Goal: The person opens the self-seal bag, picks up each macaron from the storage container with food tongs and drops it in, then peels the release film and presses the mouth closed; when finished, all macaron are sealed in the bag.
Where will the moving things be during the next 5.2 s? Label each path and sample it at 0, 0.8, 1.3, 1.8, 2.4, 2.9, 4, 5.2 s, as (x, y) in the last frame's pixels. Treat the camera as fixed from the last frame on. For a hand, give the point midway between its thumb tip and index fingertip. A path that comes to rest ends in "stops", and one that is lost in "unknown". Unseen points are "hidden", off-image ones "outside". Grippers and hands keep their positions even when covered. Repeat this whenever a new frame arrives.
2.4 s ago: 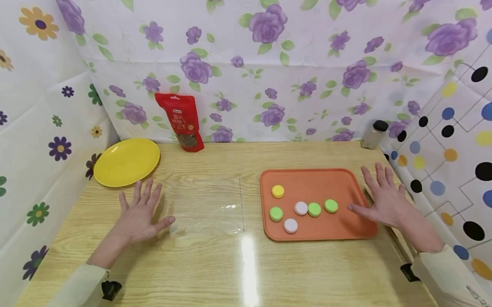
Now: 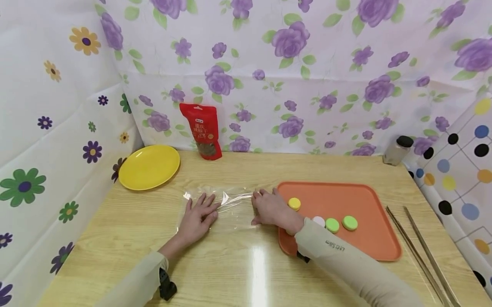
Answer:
metal food tongs: (424, 259) (424, 259) (424, 259) (428, 255) (429, 243) (402, 253) (379, 233) (254, 209)
green macaron: (350, 223) (350, 223) (350, 223) (350, 223) (350, 223) (350, 223) (326, 210) (214, 217)
right hand: (249, 210) (257, 207) (389, 210) (415, 242) (413, 239) (392, 246) (361, 225) (247, 207)

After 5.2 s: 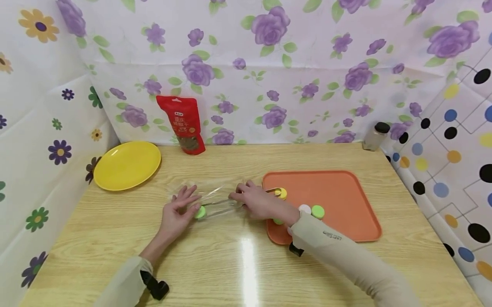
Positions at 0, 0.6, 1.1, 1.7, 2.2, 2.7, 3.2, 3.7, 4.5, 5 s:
metal food tongs: (241, 202) (234, 205) (265, 196) (352, 209) (370, 221) (367, 223) (369, 223) (359, 212) (305, 199) (261, 194)
green macaron: (317, 211) (317, 211) (317, 211) (317, 211) (317, 211) (317, 211) (319, 211) (309, 202) (259, 198) (219, 197)
right hand: (234, 201) (229, 203) (258, 194) (338, 205) (358, 218) (353, 220) (354, 220) (344, 209) (294, 195) (253, 192)

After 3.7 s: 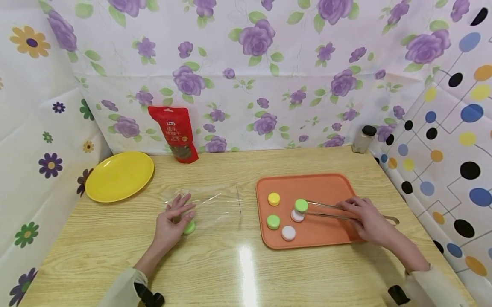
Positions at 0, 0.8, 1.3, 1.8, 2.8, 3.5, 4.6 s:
metal food tongs: (351, 213) (298, 202) (255, 200) (235, 204) (260, 201) (318, 197) (314, 199)
green macaron: (301, 206) (253, 204) (213, 205) (195, 211) (189, 215) stops
right hand: (336, 211) (287, 200) (247, 198) (227, 201) (253, 198) (309, 195) (302, 197)

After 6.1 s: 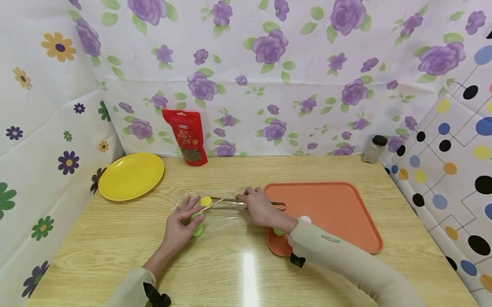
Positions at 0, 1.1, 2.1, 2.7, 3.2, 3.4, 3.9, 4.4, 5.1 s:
metal food tongs: (246, 205) (260, 204) (353, 227) (353, 231) (352, 231) (348, 228) (318, 212) (278, 204) (253, 212)
pale pink macaron: (305, 220) (305, 220) (305, 220) (305, 220) (305, 222) (301, 219) (274, 209) (238, 209) (213, 224)
right hand: (238, 202) (253, 202) (340, 223) (339, 227) (337, 229) (333, 225) (306, 210) (270, 202) (247, 210)

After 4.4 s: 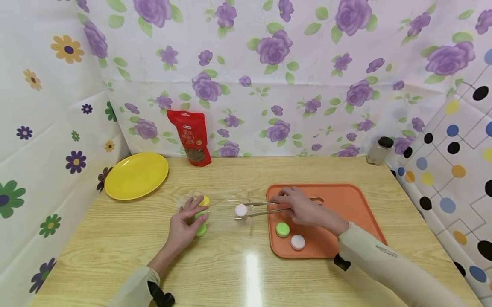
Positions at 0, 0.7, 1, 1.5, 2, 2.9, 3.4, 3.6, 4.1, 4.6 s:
metal food tongs: (281, 206) (256, 213) (253, 215) (251, 215) (279, 211) (350, 241) (346, 243) (345, 244) (345, 242) (337, 233)
pale pink macaron: (241, 210) (216, 224) (214, 227) stops
pale pink macaron: (298, 242) (298, 242) (298, 242) (298, 242) (298, 242) (298, 242) (298, 242) (297, 242) (298, 240) (290, 231)
right hand: (273, 204) (250, 210) (247, 212) (245, 213) (273, 209) (339, 237) (332, 240) (331, 240) (332, 238) (322, 229)

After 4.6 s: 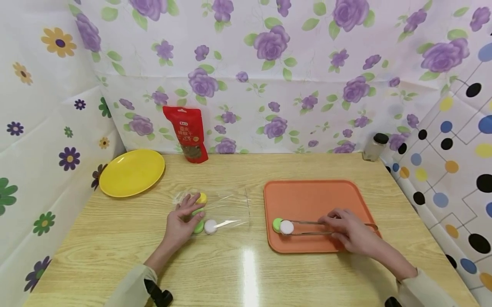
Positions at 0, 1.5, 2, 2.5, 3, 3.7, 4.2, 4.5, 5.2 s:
metal food tongs: (333, 228) (252, 205) (250, 206) (259, 205) (296, 209) (329, 224) (326, 228) stops
pale pink macaron: (287, 227) (212, 209) stops
right hand: (319, 225) (246, 202) (243, 205) (252, 203) (287, 207) (318, 221) (316, 224) (313, 225) (310, 226)

